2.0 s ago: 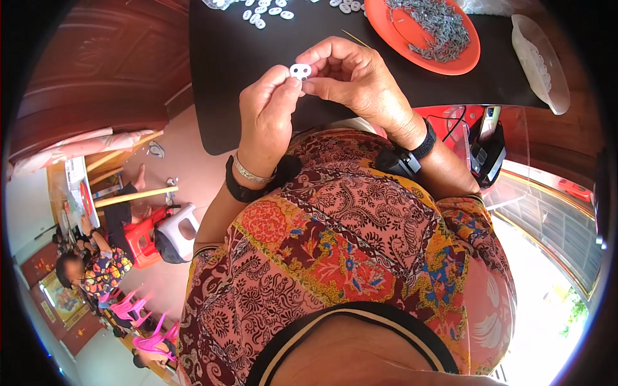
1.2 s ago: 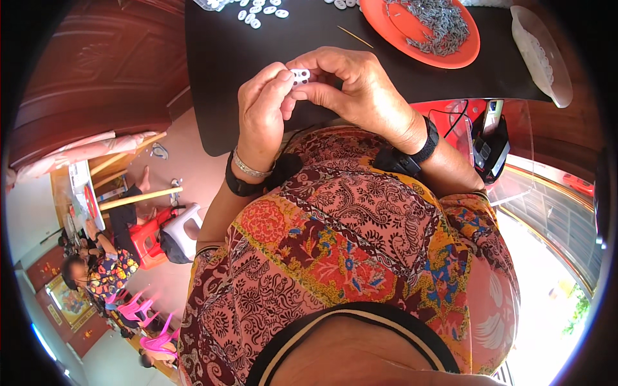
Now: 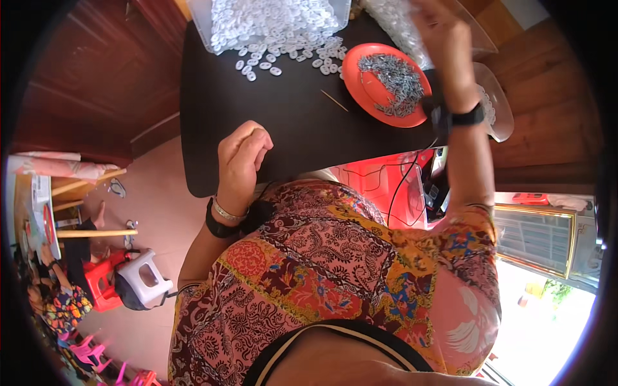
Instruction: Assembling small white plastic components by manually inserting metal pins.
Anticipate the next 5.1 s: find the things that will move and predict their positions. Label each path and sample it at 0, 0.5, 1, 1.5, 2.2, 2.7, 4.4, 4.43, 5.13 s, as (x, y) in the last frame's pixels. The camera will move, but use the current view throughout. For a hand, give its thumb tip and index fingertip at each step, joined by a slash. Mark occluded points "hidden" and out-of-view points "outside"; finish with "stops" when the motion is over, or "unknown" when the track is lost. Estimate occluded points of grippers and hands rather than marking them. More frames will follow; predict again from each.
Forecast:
white oval plastic base: hidden hidden hidden (289, 110) (285, 127) (297, 143) (273, 124) (273, 124) (268, 128)
left hand: (260, 132)/(268, 149) (269, 135)/(274, 151) (267, 136)/(272, 152) (285, 114)/(296, 128) (280, 128)/(285, 139) (294, 141)/(294, 153) (267, 125)/(271, 136) (267, 125)/(271, 136) (265, 128)/(268, 142)
right hand: (413, 13)/(414, 6) (329, 48)/(325, 45) (318, 47)/(326, 47) (305, 114)/(303, 109) (291, 129)/(293, 124) (335, 113)/(332, 105) (277, 109)/(274, 117) (278, 109)/(274, 117) (273, 112)/(273, 113)

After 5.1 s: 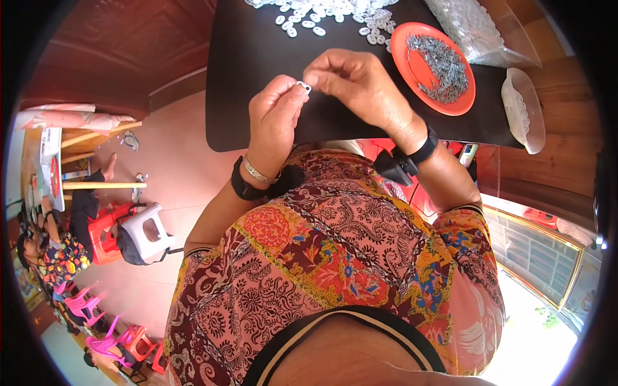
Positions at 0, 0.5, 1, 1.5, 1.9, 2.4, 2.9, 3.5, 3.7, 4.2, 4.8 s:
white oval plastic base: (304, 88) (301, 86) (301, 81) (312, 78) (311, 84) (310, 85) (310, 84) (311, 84) (312, 85) (309, 82) (318, 95)
white oval plastic cap: hidden hidden (327, 29) (323, 64) (320, 68) (319, 69) (319, 69) (318, 71) (317, 72) (314, 74) (319, 87)
left hand: (301, 87)/(302, 103) (296, 85)/(300, 99) (297, 82)/(301, 96) (308, 77)/(310, 92) (306, 82)/(306, 100) (306, 84)/(307, 100) (305, 84)/(306, 100) (308, 85)/(309, 100) (308, 86)/(310, 99) (308, 83)/(315, 92) (310, 82)/(312, 102)
right hand: (312, 71)/(311, 73) (326, 18)/(330, 20) (333, 28)/(323, 27) (334, 63)/(319, 54) (330, 69)/(317, 61) (330, 70)/(318, 62) (330, 74)/(317, 64) (327, 73)/(316, 65) (326, 74)/(316, 66) (318, 90)/(311, 71) (314, 106)/(311, 79)

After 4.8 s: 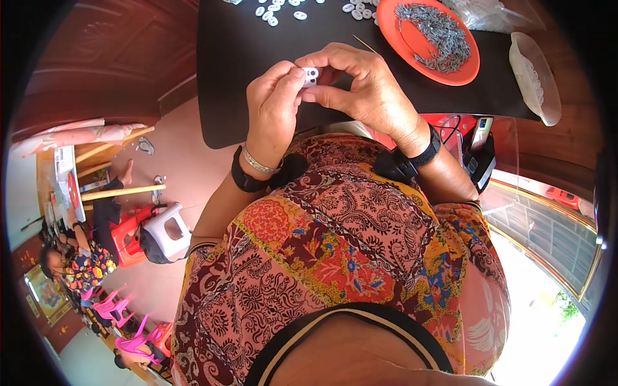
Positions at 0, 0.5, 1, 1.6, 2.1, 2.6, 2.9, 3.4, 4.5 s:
white oval plastic cap: (310, 73) (312, 80) (311, 87) hidden hidden hidden hidden hidden hidden
white oval plastic piece: (300, 15) (300, 15) (300, 15) (300, 15) (300, 15) (313, 12) (311, 11) (332, 21) hidden
left hand: (299, 70)/(305, 90) (300, 77)/(301, 100) (299, 83)/(300, 105) (272, 80)/(287, 96) (283, 76)/(295, 91) (297, 82)/(306, 96) unknown
right hand: (308, 94)/(300, 67) (308, 99)/(304, 73) (306, 101)/(303, 81) outside outside (328, 13)/(331, 8) (327, 14)/(328, 8) (338, 22)/(335, 14) outside

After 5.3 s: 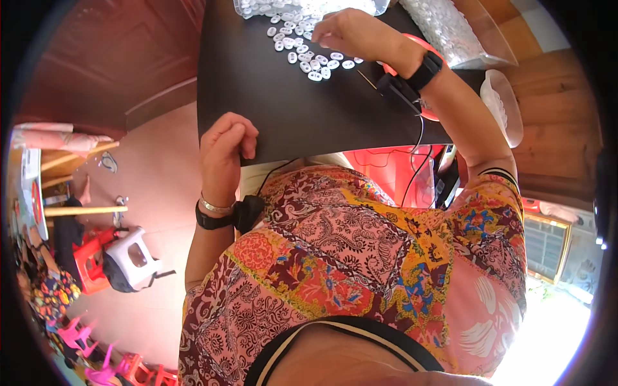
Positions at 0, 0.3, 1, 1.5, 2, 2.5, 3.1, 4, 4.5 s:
white oval plastic base: hidden hidden hidden (323, 84) (284, 67) (297, 86) (293, 107) (291, 103) (276, 88)
left hand: (241, 125)/(255, 134) (238, 129)/(251, 136) (241, 115)/(252, 125) (315, 75)/(315, 88) (279, 71)/(281, 83) (293, 86)/(293, 95) (291, 105)/(292, 115) (287, 101)/(292, 112) (271, 90)/(278, 100)
right hand: (324, 43)/(319, 40) (302, 37)/(296, 34) (315, 32)/(315, 31) (332, 76)/(331, 70) (302, 73)/(295, 72) (305, 92)/(305, 91) (330, 90)/(331, 85) (386, 56)/(388, 54) (361, 50)/(355, 51)

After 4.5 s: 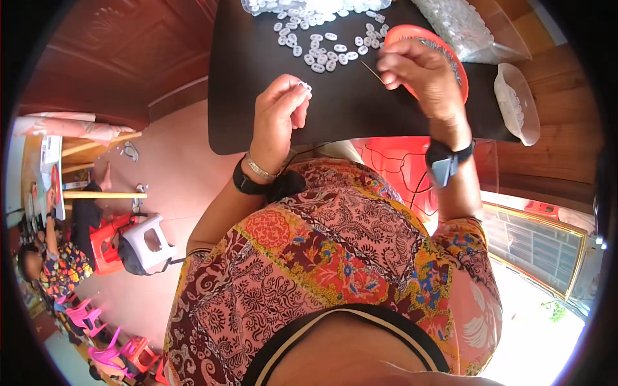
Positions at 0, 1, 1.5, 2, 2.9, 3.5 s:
white oval plastic base: (306, 88) (298, 93) (299, 98) (292, 92) stops
white oval plastic cap: hidden hidden hidden hidden (341, 71) (326, 78)
left hand: (301, 90)/(308, 100) (296, 95)/(297, 106) (297, 99)/(295, 109) (290, 96)/(293, 107) (292, 93)/(299, 102) (292, 93)/(298, 103)
right hand: (388, 57)/(382, 57) (305, 77)/(301, 87) (302, 86)/(302, 93) (326, 67)/(321, 64) (346, 68)/(349, 62) (334, 78)/(327, 71)

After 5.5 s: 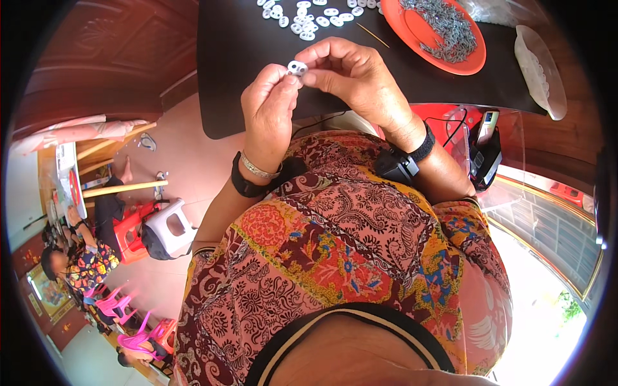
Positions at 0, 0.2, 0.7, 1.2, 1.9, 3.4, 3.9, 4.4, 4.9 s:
white oval plastic base: (295, 76) (299, 78) (303, 80) (305, 83) (305, 80) hidden hidden hidden hidden
white oval plastic cap: (297, 68) (300, 69) (302, 73) (305, 79) (305, 77) hidden hidden hidden hidden
white oval plastic base: hidden hidden hidden hidden hidden hidden (315, 43) (309, 71) (309, 72)
left hand: (293, 77)/(295, 90) (291, 71)/(302, 81) (293, 70)/(305, 83) (291, 74)/(303, 94) (286, 81)/(298, 102) (293, 75)/(305, 88) (305, 58)/(315, 70) (304, 66)/(315, 81) (304, 70)/(306, 78)
right hand: (305, 78)/(298, 66) (305, 86)/(298, 65) (301, 91)/(297, 65) (303, 95)/(299, 71) (314, 83)/(308, 65) (335, 7)/(340, 2) (323, 43)/(322, 44) (321, 69)/(319, 64) (324, 71)/(321, 66)

